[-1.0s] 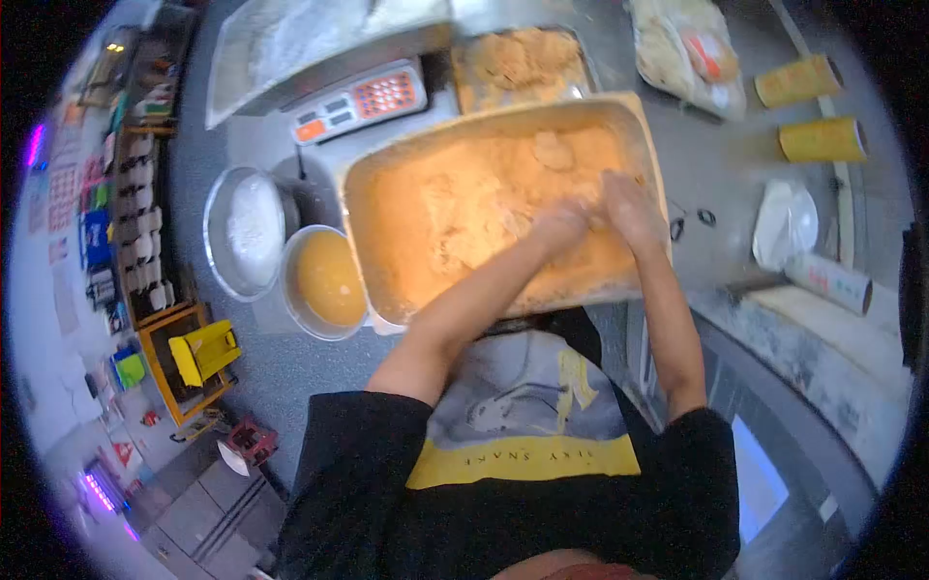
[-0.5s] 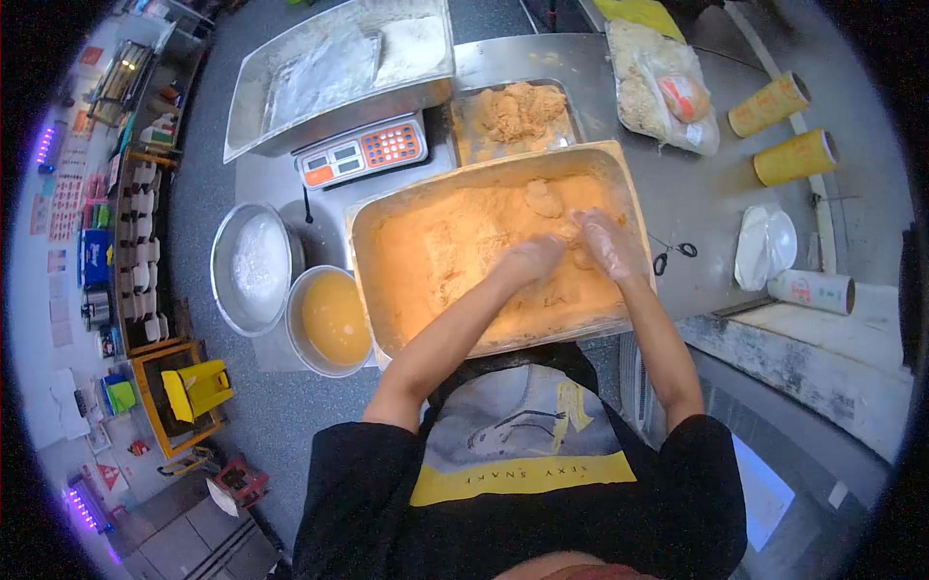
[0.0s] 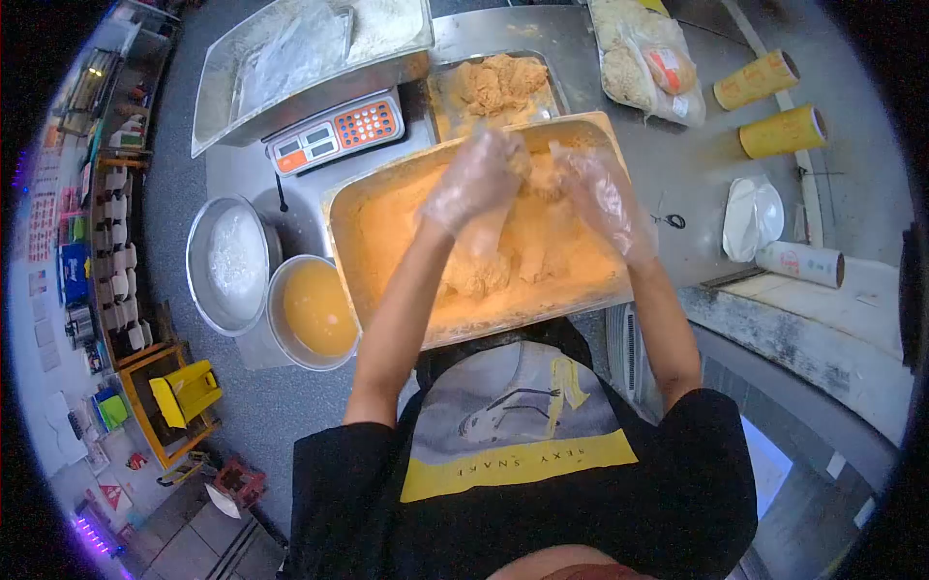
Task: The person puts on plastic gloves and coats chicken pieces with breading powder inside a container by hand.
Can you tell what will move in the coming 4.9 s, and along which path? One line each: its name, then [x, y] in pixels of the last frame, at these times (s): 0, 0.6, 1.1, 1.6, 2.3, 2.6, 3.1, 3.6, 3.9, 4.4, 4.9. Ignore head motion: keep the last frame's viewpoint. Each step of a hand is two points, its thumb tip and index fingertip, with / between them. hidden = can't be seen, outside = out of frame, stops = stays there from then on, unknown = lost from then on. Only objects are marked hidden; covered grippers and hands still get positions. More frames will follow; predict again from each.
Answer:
breaded chicken piece: [527, 171] [527, 171] [514, 188] [514, 195] [537, 204] [556, 192] [562, 196] [560, 196] [577, 194] [556, 181] [520, 163]
breaded chicken piece: [462, 275] [462, 275] [462, 275] [462, 275] [432, 290] [409, 262] [413, 246] [425, 224] [433, 225] [448, 193] [475, 138]
left hand: [526, 164]/[522, 159] [440, 162]/[430, 157] [436, 238]/[412, 222] [395, 253]/[386, 254] [421, 292]/[419, 287] [401, 265]/[398, 260] [394, 257]/[389, 238] [413, 248]/[393, 232] [409, 235]/[407, 219] [459, 220]/[452, 218] [475, 133]/[467, 128]
right hand: [570, 183]/[569, 162] [549, 144]/[561, 146] [498, 185]/[502, 180] [524, 210]/[529, 189] [537, 208]/[530, 198] [560, 197]/[563, 189] [575, 193]/[581, 185] [574, 192]/[578, 183] [580, 189]/[587, 167] [500, 205]/[493, 188] [533, 149]/[530, 128]

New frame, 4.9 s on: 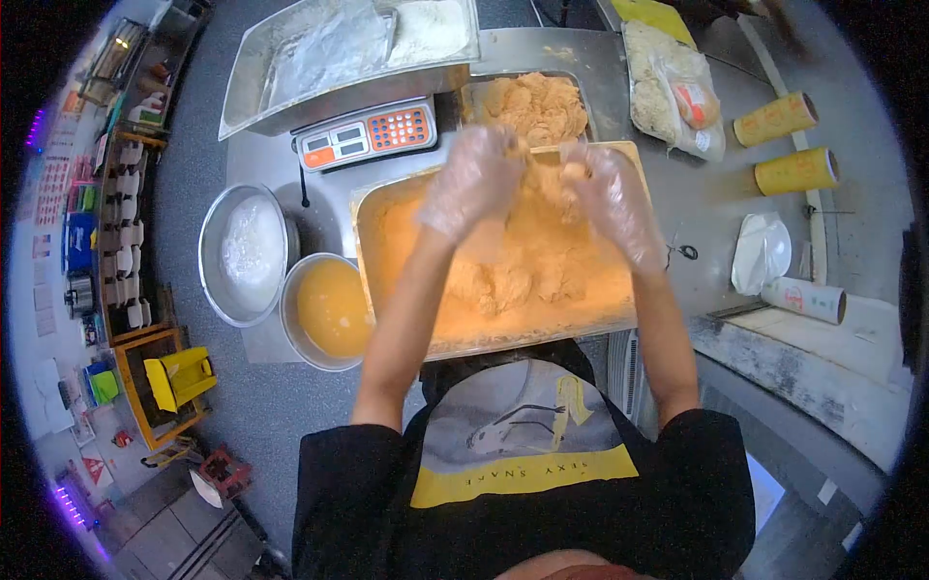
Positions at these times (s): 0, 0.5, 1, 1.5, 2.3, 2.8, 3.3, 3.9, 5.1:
breaded chicken piece: [560, 186] [543, 118] hidden hidden hidden hidden hidden hidden hidden
breaded chicken piece: [517, 157] [502, 108] hidden hidden hidden hidden hidden hidden hidden
breaded chicken piece: [502, 286] [502, 286] [500, 300] [498, 231] [498, 231] [469, 247] [443, 261] [441, 265] [429, 253]
breaded chicken piece: [559, 280] [559, 280] [548, 296] [549, 209] [535, 209] [512, 241] [529, 245] [549, 265] [560, 246]
left hand: [522, 152]/[514, 146] [504, 138]/[500, 136] [503, 275]/[463, 260] [453, 245]/[433, 210] [455, 270]/[455, 254] [476, 207]/[487, 189] [427, 256]/[422, 242] [431, 263]/[424, 250] [441, 258]/[443, 247]
right hand: [576, 174]/[573, 154] [557, 116]/[551, 108] [514, 278]/[532, 259] [547, 216]/[548, 182] [539, 205]/[540, 198] [510, 251]/[517, 238] [549, 244]/[543, 230] [568, 250]/[572, 254] [588, 210]/[594, 200]

